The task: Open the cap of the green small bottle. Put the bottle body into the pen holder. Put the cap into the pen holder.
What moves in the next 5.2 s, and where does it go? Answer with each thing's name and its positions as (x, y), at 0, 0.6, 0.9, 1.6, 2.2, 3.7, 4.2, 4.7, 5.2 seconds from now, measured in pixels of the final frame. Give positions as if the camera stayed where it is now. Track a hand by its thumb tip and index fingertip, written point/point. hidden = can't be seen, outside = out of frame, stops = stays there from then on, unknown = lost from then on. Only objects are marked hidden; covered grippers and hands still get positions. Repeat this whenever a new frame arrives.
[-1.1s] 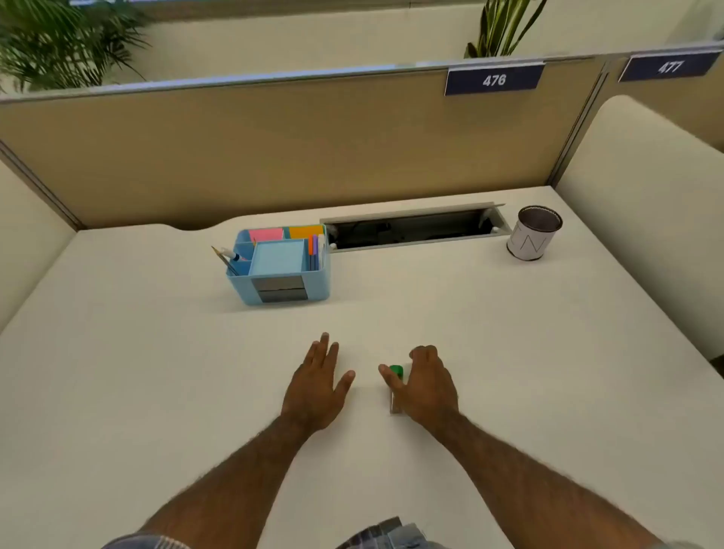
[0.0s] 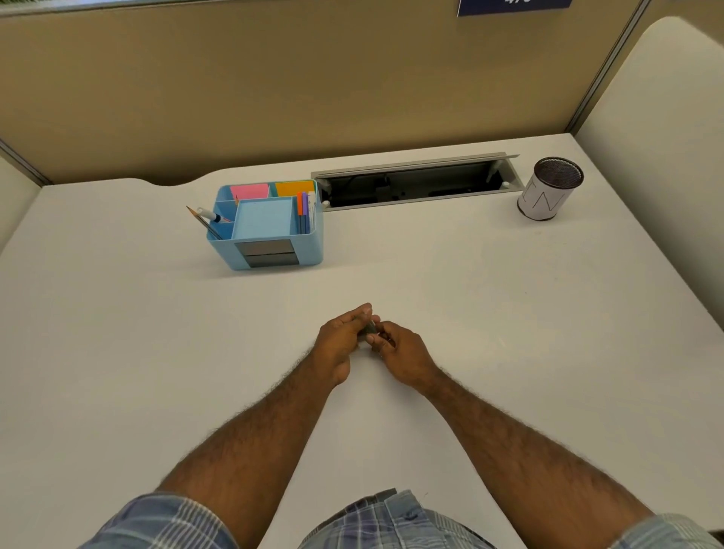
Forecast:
small clear bottle body: (378, 332) (372, 324) (375, 317) (449, 231) (582, 161) (566, 156) (460, 225) (374, 311) (370, 312)
green bottle cap: hidden (362, 317) (364, 308) (341, 289) (348, 290) (349, 288) (350, 291) (350, 300) (350, 306)
left hand: (369, 314)/(372, 310) (366, 299)/(368, 301) (366, 291)/(367, 296) (341, 272)/(345, 280) (346, 274)/(350, 283) (348, 273)/(352, 279) (347, 276)/(352, 281) (346, 287)/(353, 289) (346, 292)/(352, 292)
right hand: (369, 335)/(368, 335) (369, 330)/(369, 325) (373, 325)/(370, 312) (443, 245)/(456, 222) (581, 169)/(612, 137) (565, 164)/(573, 150) (460, 241)/(465, 223) (376, 322)/(376, 301) (365, 319)/(369, 301)

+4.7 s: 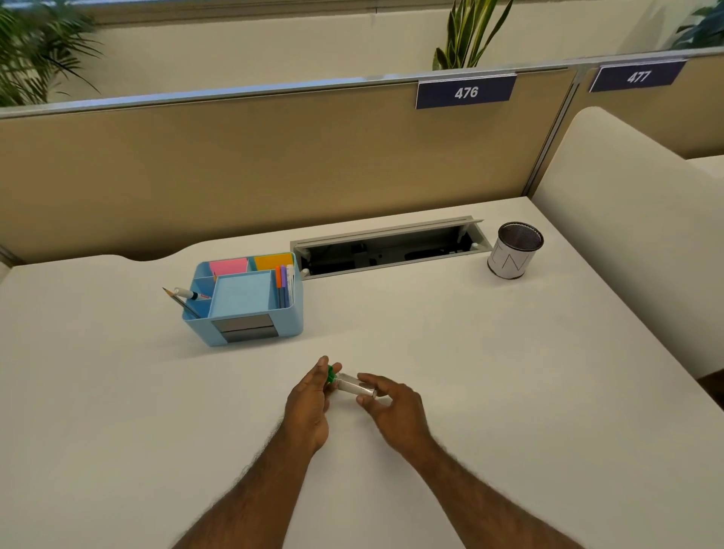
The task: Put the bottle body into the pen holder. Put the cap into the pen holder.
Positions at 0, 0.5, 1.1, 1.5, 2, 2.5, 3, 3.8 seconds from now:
small clear bottle body: (355, 386) (351, 387) (346, 378) (347, 375) (348, 375) (306, 316) (253, 287) (241, 292)
green bottle cap: (330, 375) (331, 381) (333, 370) (336, 367) (331, 370) (305, 303) (274, 281) (263, 289)
left hand: (326, 361)/(334, 362) (326, 367)/(333, 365) (330, 358)/(337, 352) (332, 355)/(341, 350) (329, 356)/(335, 352) (269, 325)/(242, 307) (250, 336)/(214, 310) (247, 337)/(213, 310)
right hand: (358, 398)/(357, 375) (346, 396)/(350, 375) (355, 383)/(349, 381) (354, 377)/(348, 373) (339, 380)/(344, 363) (287, 321)/(298, 292) (264, 290)/(271, 277) (260, 298)/(275, 271)

